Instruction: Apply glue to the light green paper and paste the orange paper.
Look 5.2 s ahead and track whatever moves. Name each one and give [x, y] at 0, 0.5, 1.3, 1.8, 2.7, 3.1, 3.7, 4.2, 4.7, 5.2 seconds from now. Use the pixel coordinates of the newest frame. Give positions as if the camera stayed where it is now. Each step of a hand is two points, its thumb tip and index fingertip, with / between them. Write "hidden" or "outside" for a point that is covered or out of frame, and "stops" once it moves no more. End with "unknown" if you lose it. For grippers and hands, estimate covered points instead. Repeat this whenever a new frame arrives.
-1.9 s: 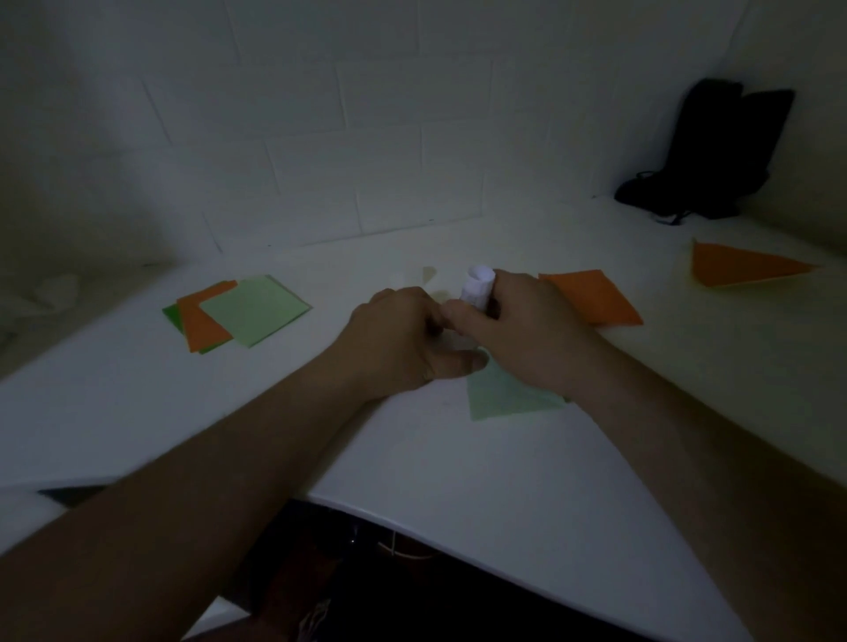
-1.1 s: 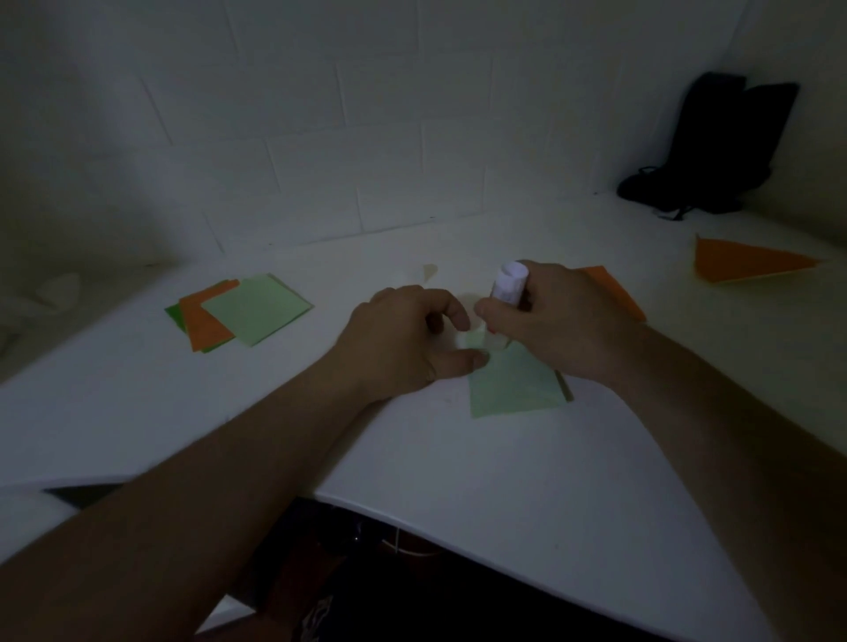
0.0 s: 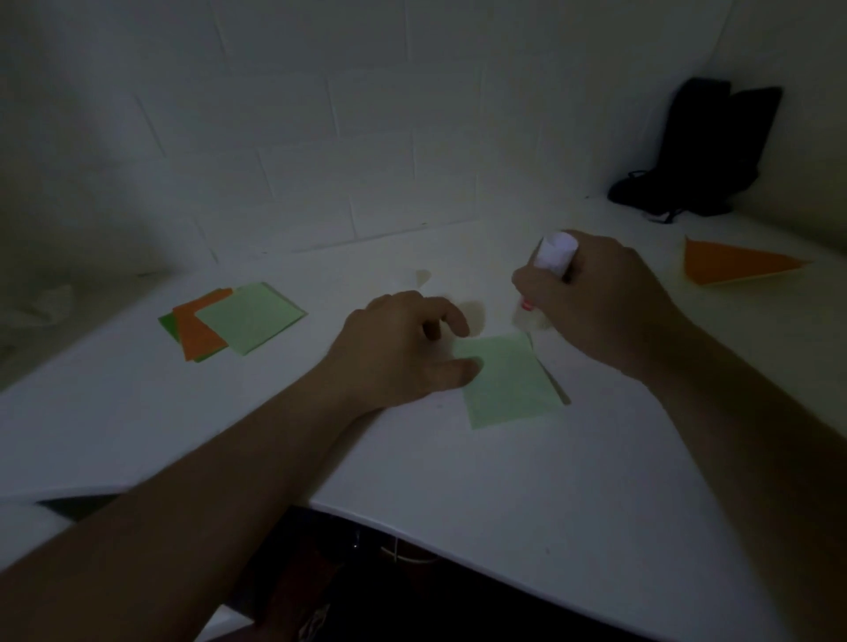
white glue stick: [544, 275] [533, 296] [496, 298] [466, 308] [490, 307] [518, 306] [561, 275] [491, 306] [491, 307] [475, 309]
left hand: [478, 364]/[463, 334] [477, 373]/[466, 357] [483, 374]/[458, 333] [481, 374]/[444, 347] [481, 374]/[460, 331] [481, 374]/[462, 330] [486, 374]/[466, 327] [485, 371]/[451, 343] [479, 380]/[460, 330] [485, 378]/[452, 343]
right hand: [525, 272]/[546, 294] [505, 272]/[514, 289] [474, 293]/[493, 318] [435, 309]/[460, 312] [464, 308]/[489, 321] [492, 311]/[511, 322] [544, 274]/[578, 294] [471, 301]/[493, 327] [471, 302]/[495, 329] [446, 311]/[464, 322]

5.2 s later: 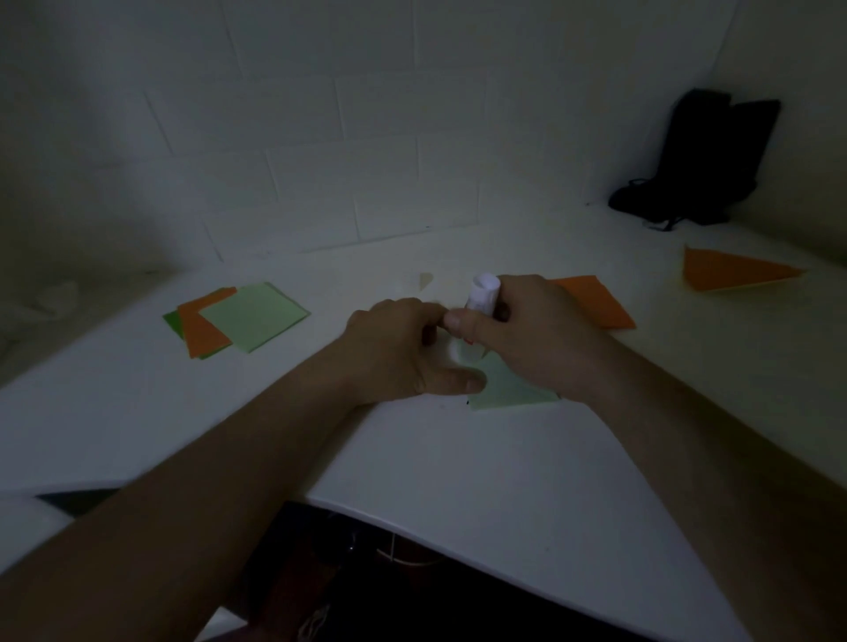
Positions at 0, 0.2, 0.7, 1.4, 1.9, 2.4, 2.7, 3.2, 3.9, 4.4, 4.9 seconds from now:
white glue stick: [478, 311] [473, 313] [483, 307] [526, 312] [552, 294] [501, 316] [494, 317] [474, 316] [483, 317] [524, 316] [563, 302]
left hand: [487, 379]/[454, 344] [486, 378]/[456, 344] [482, 383]/[459, 339] [482, 384]/[466, 335] [480, 382]/[466, 334] [481, 381]/[472, 327] [480, 380]/[473, 342] [479, 381]/[471, 353] [483, 380]/[464, 352] [484, 383]/[477, 334] [484, 379]/[475, 333]
right hand: [449, 312]/[467, 324] [446, 312]/[462, 327] [460, 303]/[493, 325] [507, 314]/[520, 333] [532, 296]/[560, 316] [480, 305]/[494, 336] [470, 317]/[489, 340] [447, 315]/[455, 316] [461, 318]/[485, 341] [503, 320]/[521, 337] [547, 304]/[578, 320]

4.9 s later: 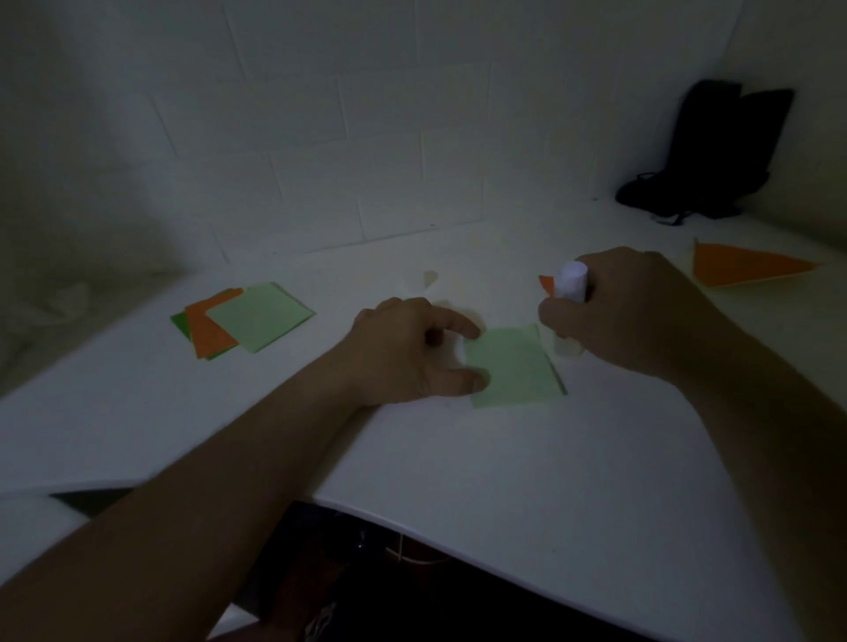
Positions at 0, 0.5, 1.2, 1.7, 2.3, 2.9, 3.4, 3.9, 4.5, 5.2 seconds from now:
white glue stick: [569, 299] [511, 308] [480, 314] [518, 290] [512, 309] [551, 306] [537, 274] [510, 304] [488, 309] [497, 304]
left hand: [489, 378]/[480, 331] [485, 366]/[485, 313] [485, 376]/[469, 316] [483, 380]/[471, 319] [486, 383]/[476, 329] [483, 379]/[475, 328] [485, 362]/[477, 315] [481, 366]/[470, 306] [484, 365]/[464, 351] [481, 369]/[461, 306]
right hand: [552, 301]/[584, 318] [491, 296]/[504, 323] [449, 315]/[468, 328] [495, 276]/[511, 300] [490, 314]/[510, 330] [531, 311]/[557, 329] [517, 269]/[537, 295] [489, 289]/[501, 317] [461, 310]/[487, 333] [480, 281]/[488, 302]

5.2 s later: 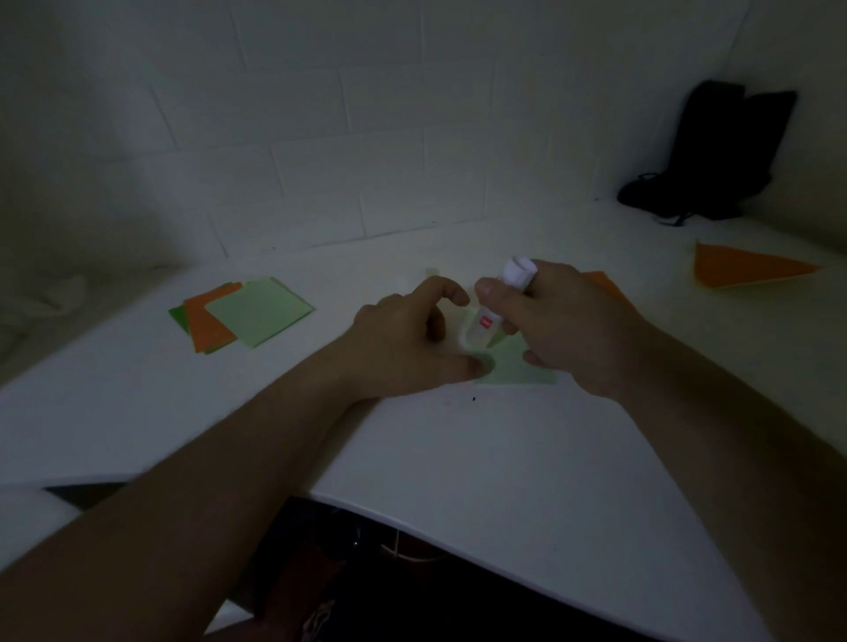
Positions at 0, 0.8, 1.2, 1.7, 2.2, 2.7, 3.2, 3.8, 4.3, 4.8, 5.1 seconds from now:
white glue stick: [499, 302] [531, 306] [559, 302] [520, 297] [499, 306] [483, 309] [498, 308] [538, 305] [558, 283] [520, 313] [501, 314]
light green paper square: [504, 356] [507, 350] [509, 346] [498, 347] [499, 356] [498, 356] [495, 354] [501, 342] [505, 340] [493, 343] [489, 353]
left hand: [482, 366]/[463, 303] [489, 375]/[475, 316] [489, 373]/[475, 315] [492, 369]/[471, 307] [488, 367]/[474, 314] [485, 371]/[467, 291] [487, 371]/[470, 302] stops
right hand: [483, 278]/[490, 300] [506, 308]/[530, 327] [537, 309]/[559, 318] [503, 291]/[516, 317] [473, 303]/[499, 326] [460, 297]/[472, 324] [476, 307]/[497, 329] [513, 309]/[531, 324] [542, 286]/[572, 307] [503, 304]/[516, 328] [477, 313]/[500, 330]

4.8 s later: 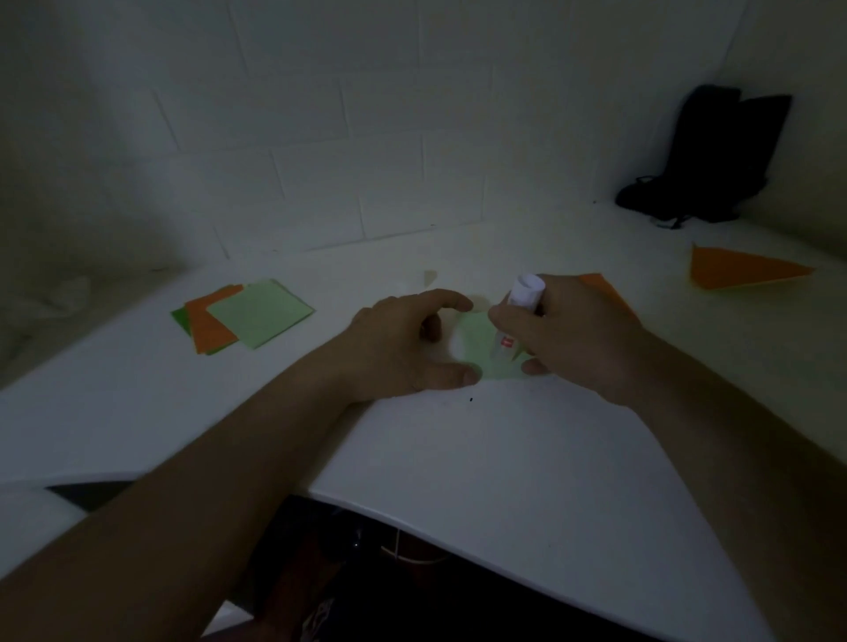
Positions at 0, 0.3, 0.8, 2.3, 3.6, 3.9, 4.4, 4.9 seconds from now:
white glue stick: [517, 315] [498, 316] [480, 319] [531, 312] [500, 320] [493, 323] [495, 315] [499, 325]
light green paper square: [491, 344] [487, 354] [495, 364] [498, 342] [489, 357] [489, 362] [496, 358] [496, 357]
left hand: [478, 374]/[470, 306] [479, 379]/[471, 306] [475, 388]/[479, 304] [481, 369]/[468, 300] [455, 366]/[466, 298] [425, 353]/[459, 303] [430, 347]/[458, 302] [468, 359]/[463, 298]
right hand: [500, 306]/[513, 329] [474, 315]/[497, 331] [454, 320]/[474, 337] [507, 316]/[521, 335] [474, 317]/[491, 337] [465, 321]/[482, 340] [475, 292]/[479, 313] [474, 315]/[508, 343]

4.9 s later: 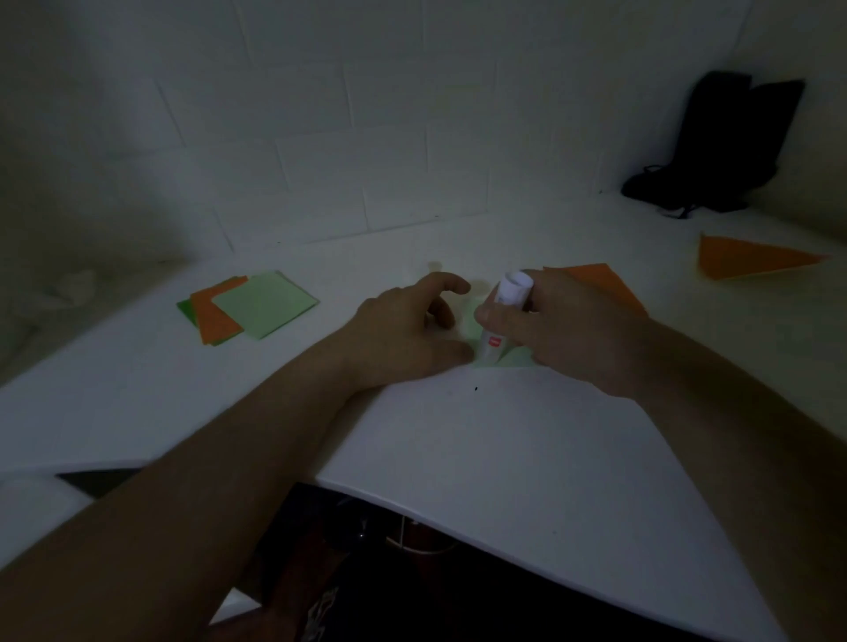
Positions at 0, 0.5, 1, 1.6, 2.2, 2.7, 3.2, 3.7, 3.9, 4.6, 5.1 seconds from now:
white glue stick: [504, 314] [509, 314] [513, 313] [539, 314] [520, 310] [552, 305] [536, 314] [561, 312] [575, 281] [506, 274] [546, 227]
light green paper square: [500, 347] [488, 341] [490, 337] [501, 333] [497, 339] [505, 333] [499, 332] [506, 331] [508, 331] [507, 340] [515, 335]
left hand: [473, 349]/[467, 288] [472, 351]/[477, 288] [474, 347]/[477, 287] [476, 349]/[478, 289] [476, 345]/[476, 286] [476, 346]/[476, 287] [478, 348]/[477, 286] [476, 346]/[476, 286] [476, 345]/[477, 284] [477, 354]/[467, 266] [478, 344]/[479, 320]
right hand: [479, 304]/[513, 332] [487, 316]/[503, 333] [491, 316]/[507, 336] [516, 315]/[542, 330] [499, 309]/[511, 329] [533, 309]/[551, 323] [511, 316]/[529, 329] [540, 318]/[571, 324] [554, 277]/[578, 299] [484, 278]/[501, 283] [554, 238]/[576, 236]

